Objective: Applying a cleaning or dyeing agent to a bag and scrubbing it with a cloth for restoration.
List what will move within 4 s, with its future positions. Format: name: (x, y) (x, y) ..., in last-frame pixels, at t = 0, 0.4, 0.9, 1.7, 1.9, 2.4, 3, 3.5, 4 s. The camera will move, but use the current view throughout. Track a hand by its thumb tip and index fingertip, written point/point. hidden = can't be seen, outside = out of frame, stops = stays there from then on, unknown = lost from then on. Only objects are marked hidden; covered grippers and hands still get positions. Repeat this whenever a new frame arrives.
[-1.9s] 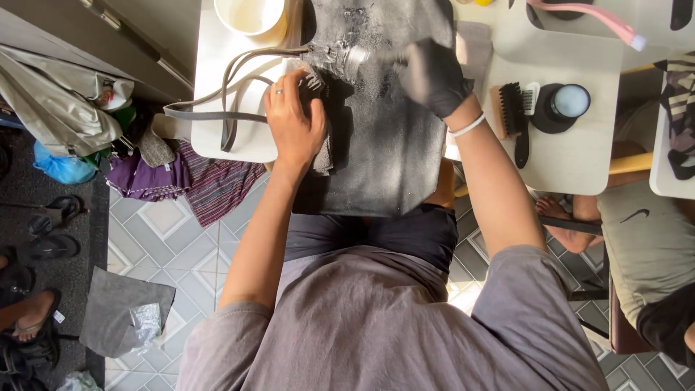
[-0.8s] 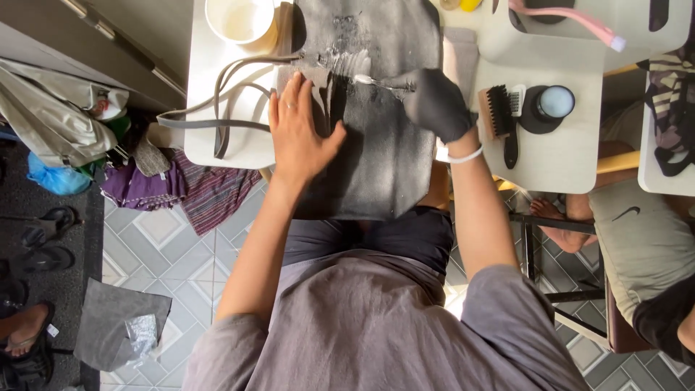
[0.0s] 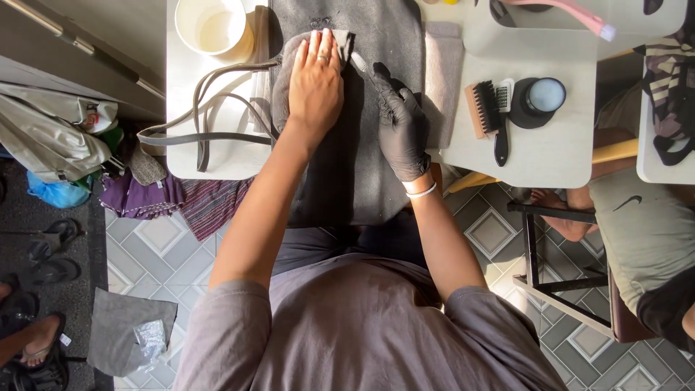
white-headed toothbrush: (371, 77) (374, 73) (376, 66) (386, 64) (390, 62) (384, 65) (334, 18) (299, 17) (228, 28)
grey wiping cloth: (307, 65) (292, 53) (295, 122) (306, 63) (315, 81) (265, 109) (281, 102) (278, 101) (270, 111)
left hand: (337, 71)/(335, 38) (316, 45)/(315, 0) (327, 117)/(298, 107) (348, 48)/(336, 43) (361, 90)/(359, 56) (291, 108)/(274, 82) (317, 105)/(299, 79) (318, 106)/(295, 84) (317, 106)/(304, 102)
right hand: (387, 98)/(377, 72) (390, 95)/(381, 71) (384, 86)/(380, 71) (397, 87)/(393, 67) (399, 87)/(396, 65) (388, 80)/(387, 67) (348, 43)/(337, 20) (314, 26)/(297, 13) (241, 10)/(242, 6)

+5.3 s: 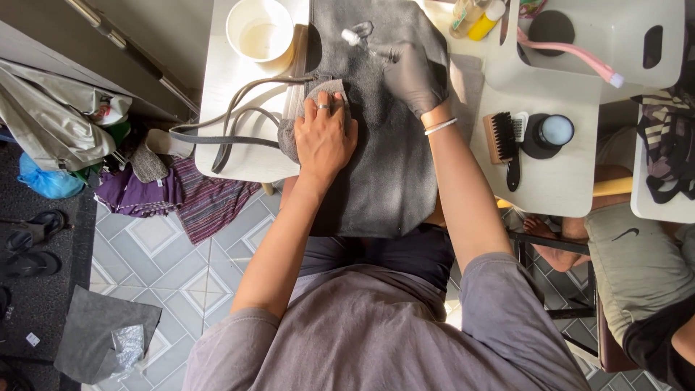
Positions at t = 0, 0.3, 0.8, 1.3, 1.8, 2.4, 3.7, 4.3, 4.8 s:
white-headed toothbrush: (371, 47) (374, 32) (356, 25) (341, 25) (337, 15) (331, 22) (347, 23) (272, 36) (270, 40)
right hand: (382, 57)/(373, 44) (385, 52)/(363, 36) (380, 45)/(358, 28) (359, 35)/(342, 24) (359, 25)/(338, 10) (351, 23)/(330, 17) (358, 38)/(345, 25) (297, 32)/(281, 26) (276, 32)/(271, 30)

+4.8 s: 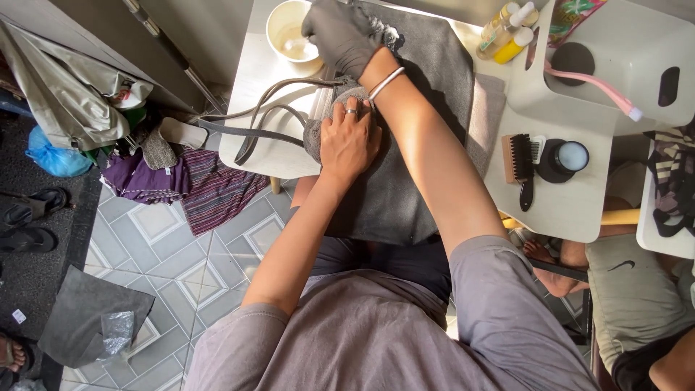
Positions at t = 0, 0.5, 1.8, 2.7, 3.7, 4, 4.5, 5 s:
white-headed toothbrush: (303, 41) (381, 25) (430, 78) (448, 98) (395, 74) (378, 82) (370, 75) (373, 49)
right hand: (310, 35)/(306, 32) (389, 37)/(382, 26) (448, 105)/(428, 90) (455, 122)/(436, 101) (406, 95)/(384, 87) (405, 94)/(378, 78) (391, 78)/(371, 70) (392, 65)/(372, 56)

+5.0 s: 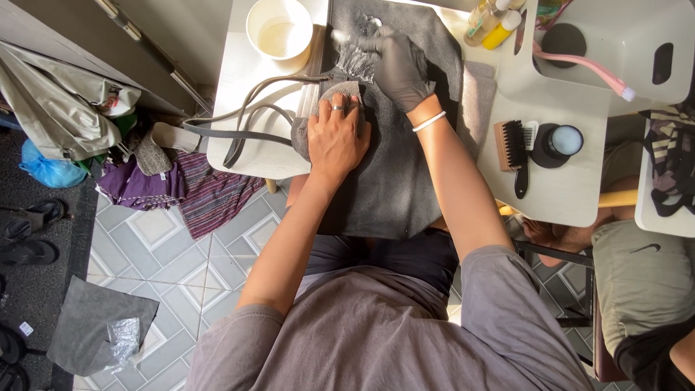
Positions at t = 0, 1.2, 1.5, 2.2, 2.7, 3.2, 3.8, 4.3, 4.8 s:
white-headed toothbrush: (357, 42) (375, 40) (379, 47) (412, 50) (416, 59) (420, 67) (424, 80) (410, 97) (444, 74)
grey wiping cloth: (329, 112) (329, 111) (330, 111) (330, 111) (330, 111) (331, 109) (330, 109) (332, 108) (342, 40)
left hand: (365, 121)/(352, 99) (366, 121)/(351, 100) (366, 120)/(352, 100) (366, 121)/(352, 101) (366, 120)/(353, 100) (366, 122)/(352, 101) (362, 123)/(354, 104) (356, 126)/(335, 92) (352, 52)/(348, 20)
right hand: (378, 57)/(357, 49) (398, 60)/(373, 42) (398, 55)/(381, 42) (433, 68)/(409, 55) (438, 74)/(418, 66) (431, 83)/(419, 69) (434, 91)/(434, 95) (416, 117)/(401, 103) (447, 94)/(446, 82)

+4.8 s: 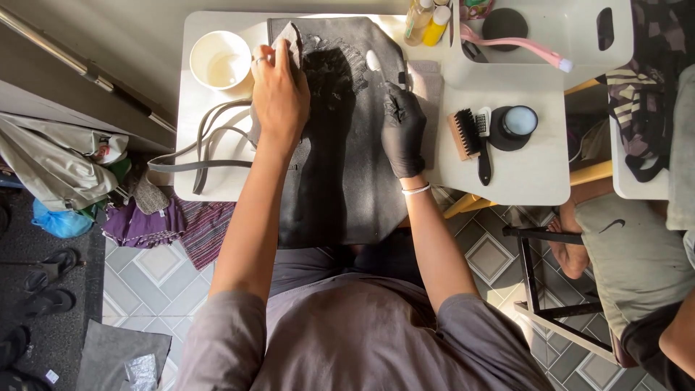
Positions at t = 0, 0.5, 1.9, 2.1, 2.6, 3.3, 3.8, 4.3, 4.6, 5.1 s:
white-headed toothbrush: (381, 76) (384, 74) (387, 71) (387, 69) (387, 70) (392, 69) (386, 73) (298, 63) (230, 57) (262, 41)
grey wiping cloth: (280, 60) (312, 69) (298, 116) (306, 153) (320, 113) (326, 140) (329, 160) (309, 130) (287, 159) (313, 128)
left hand: (293, 69)/(281, 41) (353, 40)/(340, 49) (328, 110)/(326, 99) (334, 154)/(335, 138) (359, 97)/(352, 81) (366, 138)/(363, 116) (344, 163)/(346, 140) (325, 129)/(319, 114) (325, 129)/(315, 126) (326, 131)/(316, 122)
right hand: (388, 94)/(385, 83) (393, 93)/(390, 82) (392, 88)/(390, 77) (392, 89)/(391, 77) (396, 91)/(392, 79) (400, 90)/(396, 78) (393, 88)/(392, 75) (313, 78)/(299, 60) (260, 52)/(249, 44) (267, 39)/(264, 42)

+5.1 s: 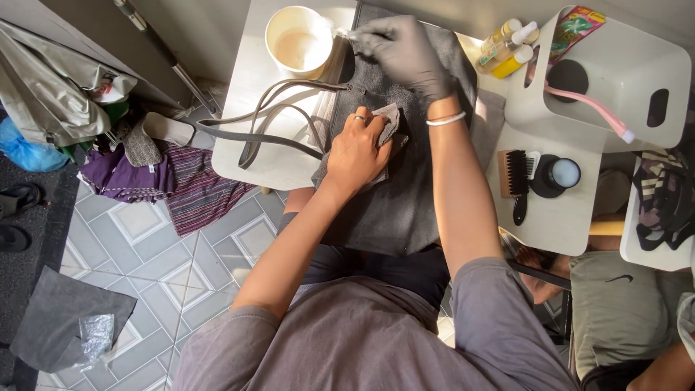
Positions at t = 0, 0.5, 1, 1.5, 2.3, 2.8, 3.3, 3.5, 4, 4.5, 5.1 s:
white-headed toothbrush: (353, 36) (380, 37) (373, 29) (379, 25) (378, 53) (402, 46) (403, 61) (406, 60) (412, 66) (431, 65) (432, 73)
right hand: (359, 36)/(353, 37) (401, 48)/(385, 30) (402, 41)/(381, 27) (401, 45)/(376, 25) (394, 55)/(386, 43) (404, 59)/(396, 49) (423, 67)/(410, 53) (419, 67)/(415, 54) (436, 84)/(425, 66) (449, 91)/(427, 71) (444, 95)/(425, 78)

